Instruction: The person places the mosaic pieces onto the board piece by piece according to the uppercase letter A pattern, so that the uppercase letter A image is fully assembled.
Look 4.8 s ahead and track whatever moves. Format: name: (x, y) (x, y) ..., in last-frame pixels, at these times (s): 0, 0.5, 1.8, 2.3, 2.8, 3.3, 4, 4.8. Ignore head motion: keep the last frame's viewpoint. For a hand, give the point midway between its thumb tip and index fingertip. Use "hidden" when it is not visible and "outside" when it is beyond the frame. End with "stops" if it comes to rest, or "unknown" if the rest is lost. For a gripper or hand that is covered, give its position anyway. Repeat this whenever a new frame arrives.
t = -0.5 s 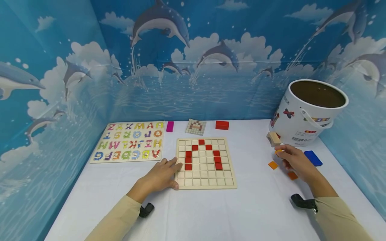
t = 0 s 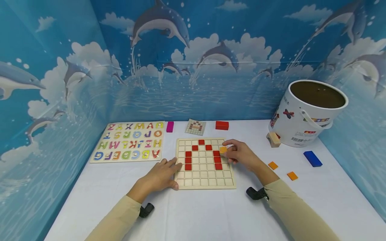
orange square mosaic tile: (223, 150) (210, 158) stops
orange square mosaic tile: (273, 165) (273, 165) (273, 165) (273, 165) (263, 163) (254, 160) (212, 160) (203, 160)
right hand: (229, 150) (215, 160) (282, 166) (278, 166) (276, 162) (259, 156) (219, 161) (213, 158)

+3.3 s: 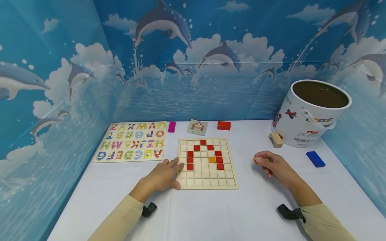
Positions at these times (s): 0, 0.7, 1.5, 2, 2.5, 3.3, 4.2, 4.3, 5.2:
orange square mosaic tile: (256, 160) (214, 160) (205, 160) (205, 160) (205, 160) (205, 160) (205, 160) (205, 160) hidden
orange square mosaic tile: (293, 175) (293, 175) (293, 175) (293, 175) (293, 175) (291, 174) (270, 155) (255, 152) (198, 159)
right hand: (261, 157) (220, 161) (215, 158) (267, 163) (303, 170) (293, 173) (272, 154) (258, 151) (204, 160)

